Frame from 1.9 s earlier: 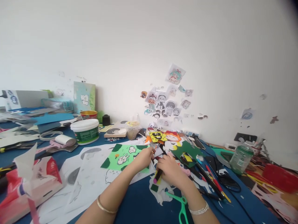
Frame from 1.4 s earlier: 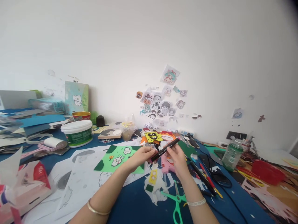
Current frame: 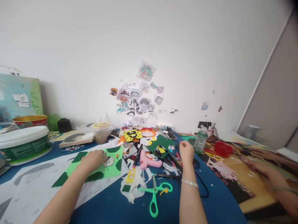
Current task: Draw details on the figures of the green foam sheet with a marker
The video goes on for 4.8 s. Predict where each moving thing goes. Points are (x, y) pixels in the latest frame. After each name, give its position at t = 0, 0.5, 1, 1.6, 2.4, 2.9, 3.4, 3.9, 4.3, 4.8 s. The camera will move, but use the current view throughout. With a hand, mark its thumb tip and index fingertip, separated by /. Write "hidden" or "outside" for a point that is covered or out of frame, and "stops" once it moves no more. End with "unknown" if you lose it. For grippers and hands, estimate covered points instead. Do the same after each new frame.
green foam sheet with cartoon figures: (93, 166) (97, 167) (87, 173) (87, 173) (87, 173) (89, 180) (92, 183) stops
black marker with teal end: (175, 162) (175, 162) (145, 152) (139, 146) (116, 149) (109, 161) (97, 176) (98, 178) (99, 178) (108, 168)
left hand: (109, 156)/(105, 157) (112, 158)/(104, 152) (136, 153)/(138, 149) (126, 153)/(130, 152) unknown
right hand: (182, 145)/(180, 145) (173, 161)/(175, 161) (151, 150)/(148, 151) (138, 145)/(139, 144) (113, 143)/(106, 148) (99, 159)/(99, 160) (85, 194)/(90, 194) (89, 192)/(95, 191) (92, 191)/(97, 190) (99, 178)/(103, 181)

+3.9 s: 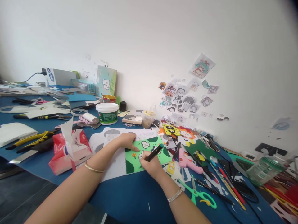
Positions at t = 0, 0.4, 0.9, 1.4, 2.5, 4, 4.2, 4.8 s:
green foam sheet with cartoon figures: (145, 155) (145, 155) (145, 155) (145, 149) (139, 148) (141, 137) (141, 137) (142, 135)
black marker with teal end: (153, 154) (154, 154) (162, 149) (179, 150) (166, 152) (187, 149) stops
left hand: (140, 151)/(134, 142) (140, 151)/(134, 143) (139, 151)/(134, 142) (141, 135)/(138, 133) (137, 134)/(137, 131) (133, 126)/(133, 122) (133, 125)/(133, 123) (132, 124)/(131, 121)
right hand: (142, 160)/(147, 162) (143, 160)/(148, 162) (149, 153)/(153, 157) (165, 143)/(167, 149) (156, 158)/(160, 160) (173, 144)/(175, 149) (174, 142)/(176, 148) (175, 142)/(176, 147)

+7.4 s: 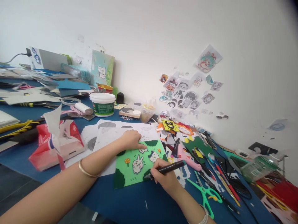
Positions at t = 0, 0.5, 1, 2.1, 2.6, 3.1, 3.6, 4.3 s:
right hand: (152, 169)/(156, 175) (151, 171)/(156, 178) (152, 171)/(157, 179) (153, 169)/(157, 177) (152, 169)/(156, 176) (152, 167)/(157, 175) (154, 166)/(158, 174) (156, 163)/(161, 172)

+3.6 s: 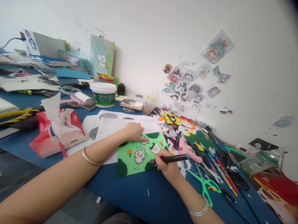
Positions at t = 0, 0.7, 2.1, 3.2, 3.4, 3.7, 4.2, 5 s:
black marker with teal end: (171, 159) (174, 156) (176, 154) (177, 153) (176, 153) (177, 152) stops
right hand: (156, 157)/(160, 164) (158, 154)/(162, 163) (160, 152)/(164, 160) (163, 152)/(167, 158) (162, 153)/(167, 159) (163, 152)/(168, 159) stops

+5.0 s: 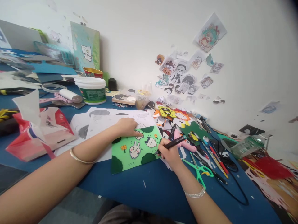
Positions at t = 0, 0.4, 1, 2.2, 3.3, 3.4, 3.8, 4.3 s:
black marker with teal end: (173, 143) (173, 142) (178, 143) (172, 170) (173, 167) (173, 169) (173, 169) (175, 164)
left hand: (144, 136)/(134, 131) (144, 136)/(134, 131) (142, 136)/(129, 134) (137, 133)/(128, 132) stops
right hand: (160, 146)/(164, 151) (161, 147)/(166, 151) (165, 142)/(166, 147) (155, 160)/(154, 166) (157, 157)/(157, 163) (157, 158)/(157, 164) (158, 158)/(157, 163) (160, 155)/(160, 162)

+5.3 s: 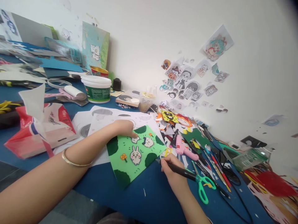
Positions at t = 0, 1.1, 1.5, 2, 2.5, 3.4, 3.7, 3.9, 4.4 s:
green foam sheet with cartoon figures: (135, 154) (135, 154) (142, 133) (145, 114) (141, 148) (138, 156) stops
black marker with teal end: (179, 170) (179, 173) (196, 170) (203, 173) (199, 172) (170, 161) stops
left hand: (139, 137)/(130, 135) (139, 136)/(129, 135) (147, 113)/(143, 120) (132, 94)/(137, 101) (146, 129)/(137, 132) (147, 136)/(139, 138) stops
right hand: (164, 159)/(164, 167) (163, 161)/(163, 168) (185, 155)/(182, 157) (193, 156)/(189, 155) (190, 155)/(186, 152) (152, 160)/(158, 166) stops

